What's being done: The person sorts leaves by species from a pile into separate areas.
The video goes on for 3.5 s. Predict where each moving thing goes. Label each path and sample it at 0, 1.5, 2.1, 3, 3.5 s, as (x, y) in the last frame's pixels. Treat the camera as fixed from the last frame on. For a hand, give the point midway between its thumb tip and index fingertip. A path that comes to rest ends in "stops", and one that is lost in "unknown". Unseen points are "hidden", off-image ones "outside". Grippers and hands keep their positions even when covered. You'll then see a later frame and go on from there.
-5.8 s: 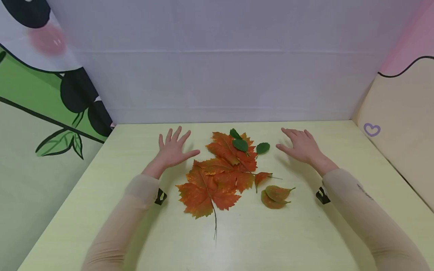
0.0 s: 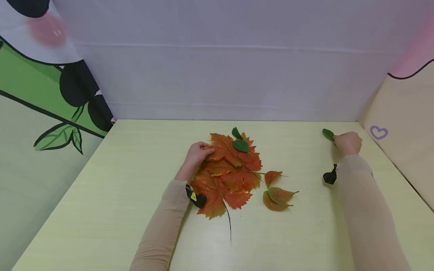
round green leaf: (241, 145) (241, 145) (240, 145) (247, 140) (259, 134)
right hand: (329, 138) (254, 139) (241, 152) (244, 145) (257, 143)

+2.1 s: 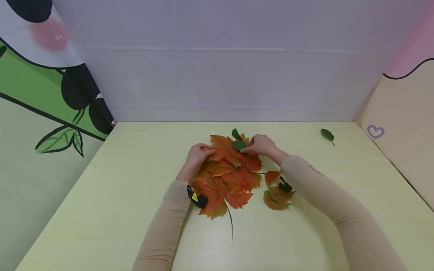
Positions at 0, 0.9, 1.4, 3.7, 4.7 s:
round green leaf: (239, 145) (247, 140) (258, 134) (311, 130) (308, 127)
right hand: (241, 152) (244, 146) (257, 143) (309, 134) (296, 133)

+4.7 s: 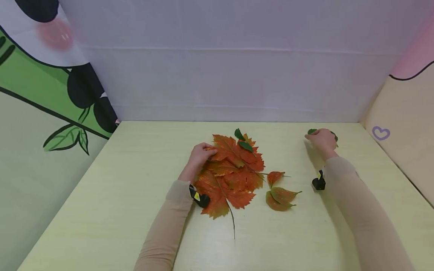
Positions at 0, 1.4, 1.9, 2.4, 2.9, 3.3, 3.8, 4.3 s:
round green leaf: (246, 146) (244, 146) (244, 147) (248, 140) (258, 131) (270, 126) (285, 126) (298, 130)
right hand: (301, 137) (245, 149) (244, 152) (248, 147) (257, 139) (268, 134) (282, 131) (294, 134)

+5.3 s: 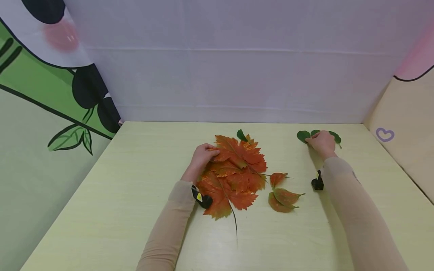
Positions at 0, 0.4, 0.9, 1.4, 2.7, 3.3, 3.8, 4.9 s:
narrow green leaf: (241, 135) (241, 135) (241, 135) (241, 135) (247, 131) (259, 129) (272, 130) (290, 137)
right hand: (301, 140) (288, 133) (259, 132) (242, 138) (248, 136) (259, 133) (273, 136) (289, 145)

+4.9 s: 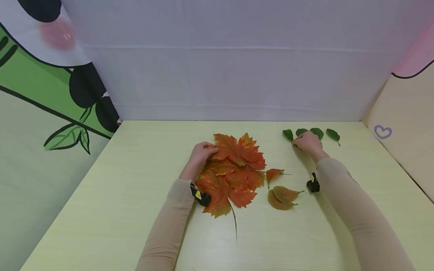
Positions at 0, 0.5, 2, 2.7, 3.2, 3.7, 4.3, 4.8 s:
small red-orange leaf: (273, 174) (273, 174) (272, 174) (278, 165) (299, 157) (321, 154) (341, 155) (345, 157)
right hand: (287, 143) (287, 144) (272, 173) (274, 163) (295, 154) (317, 150) (338, 150) (343, 150)

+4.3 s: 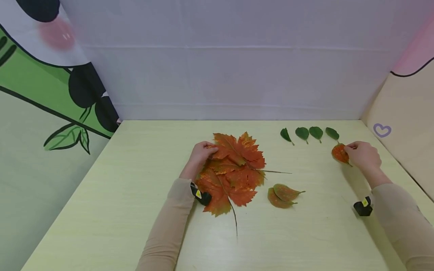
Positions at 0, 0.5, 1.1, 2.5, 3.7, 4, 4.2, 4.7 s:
green-orange oval leaf: (286, 192) (286, 192) (286, 192) (286, 192) (281, 191) (283, 189) (285, 187) (291, 181)
right hand: (338, 148) (344, 149) (337, 148) (278, 191) (274, 195) (275, 193) (276, 190) (286, 178)

